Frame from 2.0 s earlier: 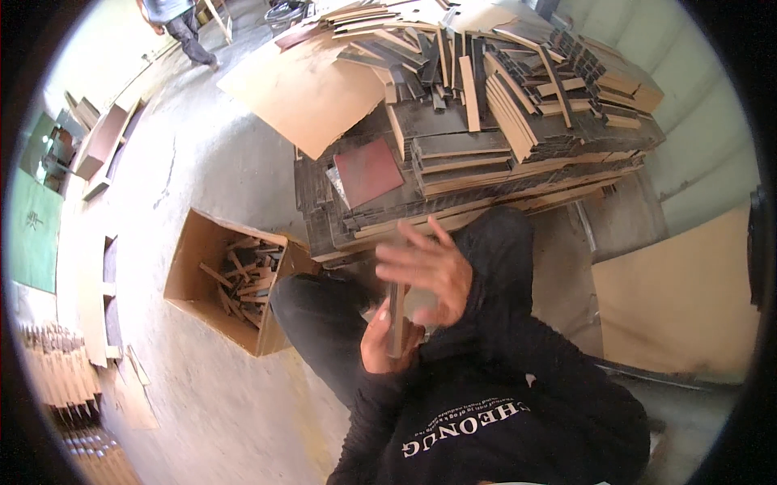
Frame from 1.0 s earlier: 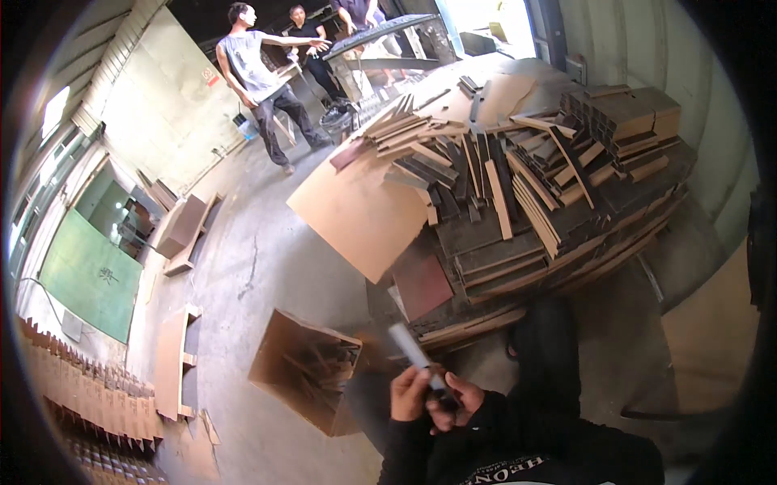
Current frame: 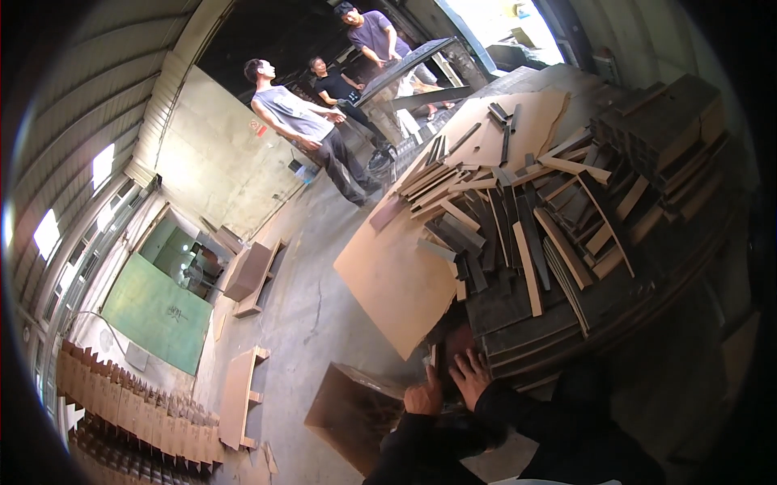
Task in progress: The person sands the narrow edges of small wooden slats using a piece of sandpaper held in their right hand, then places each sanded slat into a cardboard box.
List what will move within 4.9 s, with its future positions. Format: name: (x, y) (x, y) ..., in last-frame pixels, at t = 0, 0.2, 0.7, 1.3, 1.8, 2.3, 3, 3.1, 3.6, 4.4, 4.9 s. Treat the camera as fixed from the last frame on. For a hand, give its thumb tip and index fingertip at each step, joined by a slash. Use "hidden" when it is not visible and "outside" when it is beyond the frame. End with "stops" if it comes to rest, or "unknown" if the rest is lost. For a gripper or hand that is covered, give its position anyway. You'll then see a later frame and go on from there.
short wooden slat with dark face: (433, 366) (434, 348) (438, 344) (447, 360) (434, 352) (448, 345) (457, 335) (459, 341) (448, 362) (424, 386) hidden
left hand: (435, 383)/(428, 366) (441, 365)/(432, 348) (448, 357)/(438, 345) (453, 365)/(442, 341) (450, 355)/(443, 339) (451, 358)/(443, 343) (457, 354)/(452, 347) (458, 357)/(455, 345) (456, 366)/(453, 344) (425, 400)/(418, 389) (396, 414)/(392, 407)
right hand: (459, 385)/(453, 367) (463, 382)/(457, 364) (465, 383)/(458, 363) (471, 376)/(465, 352) (464, 379)/(458, 356) (464, 381)/(463, 359) (463, 387)/(461, 358) (469, 380)/(465, 356) (464, 388)/(462, 357) (466, 386)/(467, 352) (468, 381)/(467, 350)

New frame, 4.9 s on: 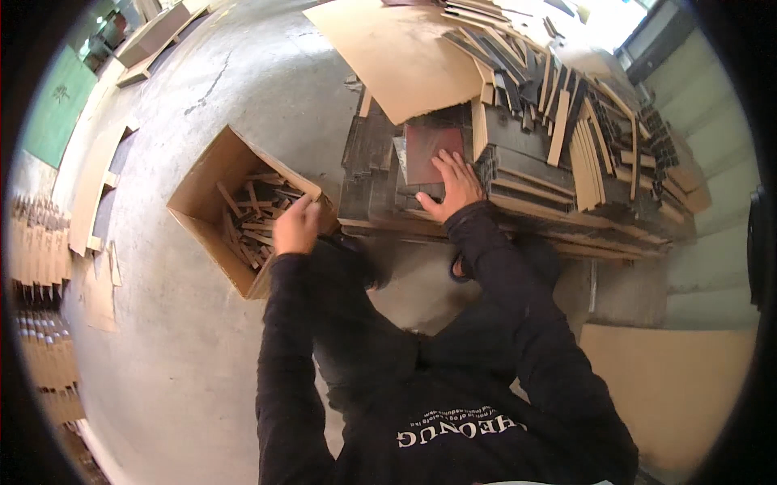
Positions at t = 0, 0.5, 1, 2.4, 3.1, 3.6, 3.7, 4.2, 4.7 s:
short wooden slat with dark face: hidden (356, 147) (355, 164) (393, 159) (413, 142) (416, 148) (407, 161) (407, 143) (418, 134)
left hand: (318, 204)/(310, 194) (360, 172)/(355, 170) (351, 194)/(354, 192) (385, 185)/(392, 163) (403, 165)/(407, 135) (405, 171)/(404, 149) (399, 182)/(401, 157) (406, 163)/(409, 141) (407, 157)/(408, 130)
right hand: (426, 194)/(441, 159) (434, 199)/(443, 163) (428, 196)/(442, 162) (408, 199)/(425, 162) (412, 198)/(426, 171) (411, 196)/(424, 170) (408, 195)/(422, 169) (415, 193)/(421, 169) (408, 199)/(426, 168)

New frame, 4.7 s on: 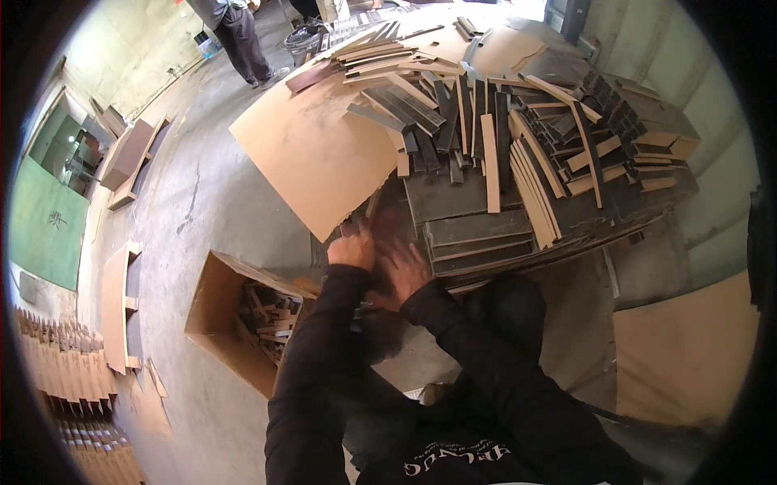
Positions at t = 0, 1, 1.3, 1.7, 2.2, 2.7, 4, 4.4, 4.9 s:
short wooden slat with dark face: (369, 218) (341, 310) (354, 262) (362, 270) (364, 243) (370, 230) (376, 240) (238, 325) hidden
left hand: (367, 245)/(358, 219) (335, 322)/(348, 318) (347, 285)/(340, 271) (366, 286)/(360, 257) (363, 260)/(363, 230) (368, 249)/(366, 215) (374, 259)/(369, 231) (281, 296)/(263, 283) (371, 285)/(364, 276)
right hand: (374, 291)/(383, 254) (377, 285)/(386, 250) (382, 284)/(390, 248) (377, 286)/(386, 249) (376, 289)/(384, 254) (378, 291)/(388, 255) (383, 285)/(392, 251) (389, 281)/(392, 251) (391, 281)/(391, 250)

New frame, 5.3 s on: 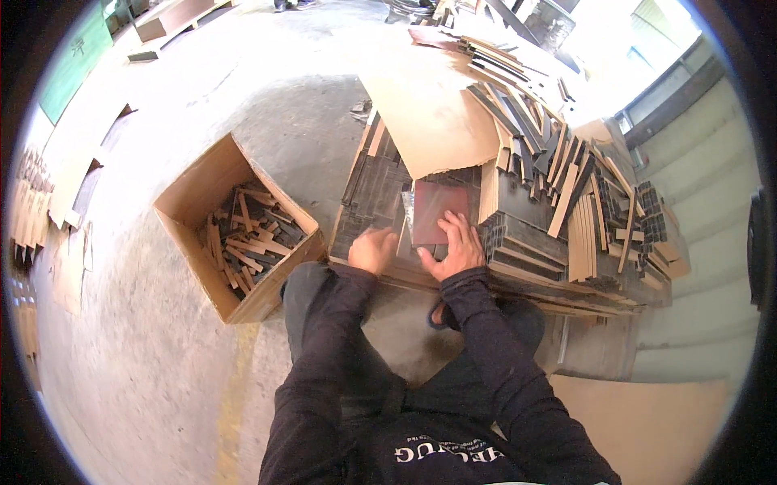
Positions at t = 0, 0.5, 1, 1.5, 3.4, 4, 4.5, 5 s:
short wooden slat with dark face: (398, 224) (397, 221) (405, 213) (399, 216) (396, 207) (401, 194) (415, 183) (419, 183)
left hand: (395, 237)/(387, 228) (388, 240)/(386, 228) (407, 217)/(407, 206) (394, 241)/(387, 227) (383, 232)/(378, 220) (402, 213)/(411, 191) (407, 203)/(405, 195) (402, 209)/(403, 200)
right hand: (427, 249)/(445, 221) (427, 250)/(446, 221) (432, 246)/(448, 218) (429, 249)/(444, 218) (412, 245)/(435, 216) (410, 240)/(427, 214) (404, 246)/(425, 216) (401, 246)/(419, 217)

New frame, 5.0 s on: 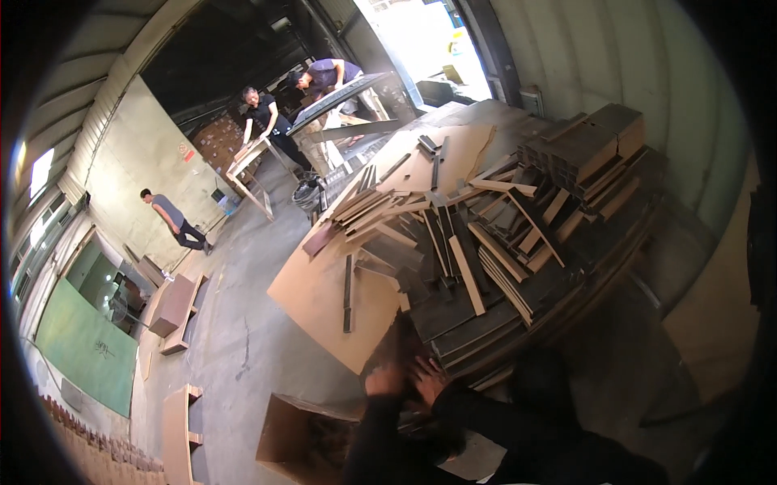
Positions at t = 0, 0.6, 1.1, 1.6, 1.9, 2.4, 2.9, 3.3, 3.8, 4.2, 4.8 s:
short wooden slat with dark face: (396, 346) (395, 366) (381, 401) (397, 381) (389, 382) (383, 357) (389, 372) (392, 378) (383, 426) hidden hidden
left hand: (398, 372)/(395, 366) (396, 386)/(387, 360) (383, 426)/(375, 411) (399, 400)/(389, 381) (391, 401)/(383, 384) (384, 376)/(377, 364) (390, 390)/(384, 374) (393, 396)/(387, 378) (379, 444)/(370, 428) (318, 413)/(297, 398) (343, 311)/(334, 303)

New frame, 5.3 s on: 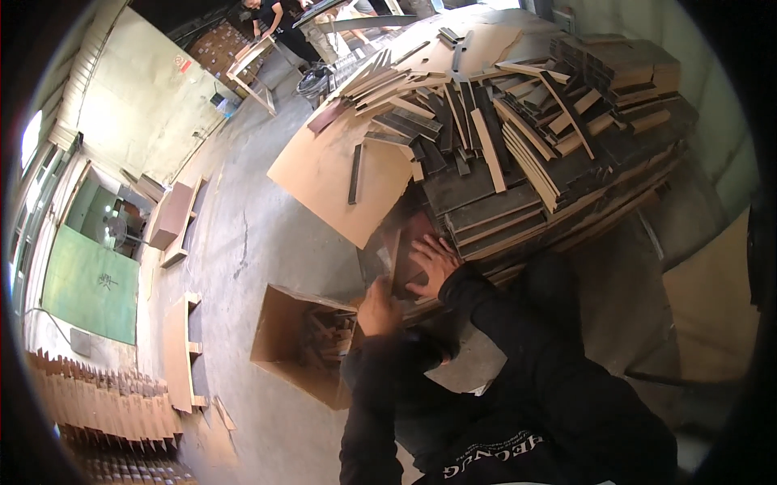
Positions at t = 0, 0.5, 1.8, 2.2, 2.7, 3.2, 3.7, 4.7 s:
dark narrow wooden slat: (395, 261) (399, 240) (402, 267) (399, 268) (388, 261) (384, 252) (394, 231) (380, 292)
left hand: (392, 295)/(383, 274) (401, 278)/(391, 237) (400, 299)/(394, 268) (395, 289)/(385, 275) (387, 281)/(381, 284) (383, 269)/(373, 268) (396, 264)/(385, 233) (378, 316)/(372, 304)

